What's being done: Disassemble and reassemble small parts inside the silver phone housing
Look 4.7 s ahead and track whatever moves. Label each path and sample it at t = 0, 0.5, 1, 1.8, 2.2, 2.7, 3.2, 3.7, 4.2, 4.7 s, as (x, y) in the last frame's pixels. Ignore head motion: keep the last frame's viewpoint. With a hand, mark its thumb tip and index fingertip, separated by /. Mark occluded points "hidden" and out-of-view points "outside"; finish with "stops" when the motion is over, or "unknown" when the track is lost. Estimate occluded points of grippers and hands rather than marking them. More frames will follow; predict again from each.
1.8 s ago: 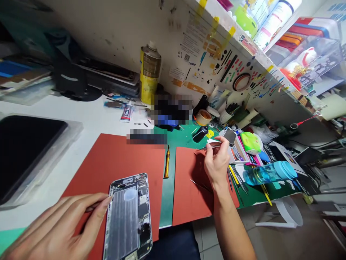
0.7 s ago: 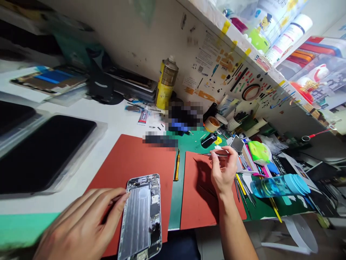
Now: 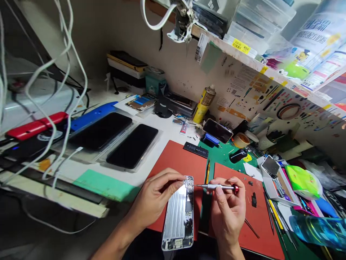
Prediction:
silver precision screwdriver with red cap: (217, 187) (212, 187) (212, 187) (212, 186) (212, 186) (212, 186) (213, 187) (212, 187) stops
right hand: (220, 187)/(228, 182) (214, 188)/(222, 182) (214, 187)/(222, 181) (213, 187)/(222, 182) (214, 187)/(221, 182) (213, 187)/(221, 183) (214, 189)/(222, 184) (212, 188)/(221, 184) stops

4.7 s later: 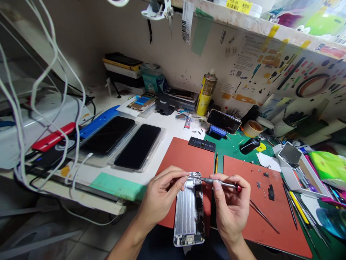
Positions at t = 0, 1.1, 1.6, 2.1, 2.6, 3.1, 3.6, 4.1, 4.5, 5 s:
silver precision screwdriver with red cap: (217, 182) (218, 181) (218, 181) (217, 182) (218, 182) (217, 181) (204, 174) (202, 172) (197, 175) (193, 177)
left hand: (185, 178)/(190, 177) (186, 179)/(189, 179) (186, 178)/(190, 179) (186, 179)/(190, 179) (186, 179)/(190, 179) (177, 180)/(180, 175) (182, 197)/(185, 192) (180, 198)/(184, 185) (181, 199)/(184, 187) (180, 199)/(184, 190)
right hand: (217, 184)/(227, 181) (219, 181)/(228, 178) (219, 181)/(228, 179) (218, 182)/(227, 180) (219, 182)/(228, 179) (219, 182)/(228, 179) (205, 180)/(201, 172) (205, 182)/(204, 169) (201, 184)/(197, 174) (198, 184)/(190, 177)

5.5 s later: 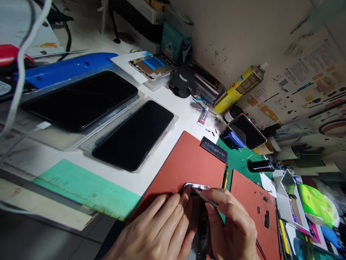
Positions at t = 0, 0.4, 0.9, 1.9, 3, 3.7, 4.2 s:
silver precision screwdriver with red cap: (211, 201) (210, 202) (206, 202) (206, 195) (208, 191) (209, 189) (235, 197)
left hand: (188, 228)/(189, 211) (188, 228)/(189, 210) (187, 234)/(183, 222) (191, 231)/(192, 209) (190, 228)/(190, 214) (190, 228)/(186, 219) (189, 227)/(190, 208)
right hand: (211, 209)/(214, 210) (211, 210)/(215, 208) (213, 211)/(209, 214) (202, 195)/(200, 192) (200, 187)/(200, 190) (201, 187)/(201, 187) (232, 191)/(241, 191)

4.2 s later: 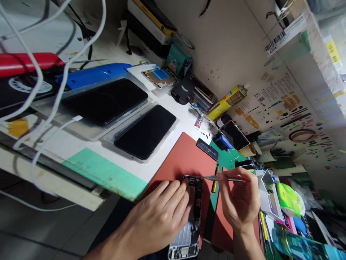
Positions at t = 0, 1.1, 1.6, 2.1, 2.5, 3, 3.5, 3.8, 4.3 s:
silver precision screwdriver with red cap: (223, 179) (230, 216) outside (259, 230) (233, 205) (224, 203) stops
left hand: (188, 206)/(187, 194) (194, 216)/(205, 216) (187, 188)/(184, 186) (186, 190)/(190, 193) (187, 199)/(194, 203) (186, 199)/(193, 203) (189, 199)/(196, 203) stops
right hand: (221, 176)/(228, 174) (237, 215)/(237, 213) outside unknown

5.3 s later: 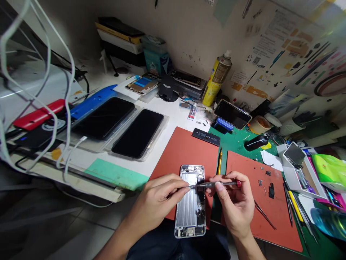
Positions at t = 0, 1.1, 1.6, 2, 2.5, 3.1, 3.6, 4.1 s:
silver precision screwdriver with red cap: (217, 184) (218, 182) (203, 165) (199, 163) (198, 163) (189, 168) (190, 164) (192, 164)
left hand: (186, 187)/(191, 188) (187, 192)/(184, 196) (186, 195)/(181, 208) (186, 195)/(183, 206) (186, 193)/(182, 206) (185, 198)/(186, 201) (185, 195)/(183, 205) (186, 194)/(181, 208)
right hand: (219, 185)/(226, 179) (222, 181)/(230, 175) (198, 162)/(200, 152) (195, 162)/(196, 153) (194, 162)/(196, 152) (186, 170)/(180, 164) (185, 163)/(184, 163) (188, 164)/(187, 163)

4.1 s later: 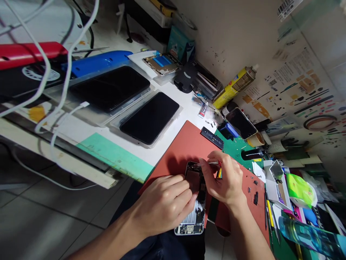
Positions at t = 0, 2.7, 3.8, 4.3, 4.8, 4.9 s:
silver precision screwdriver with red cap: (210, 163) hidden (270, 191) (266, 186) (265, 182) (251, 173)

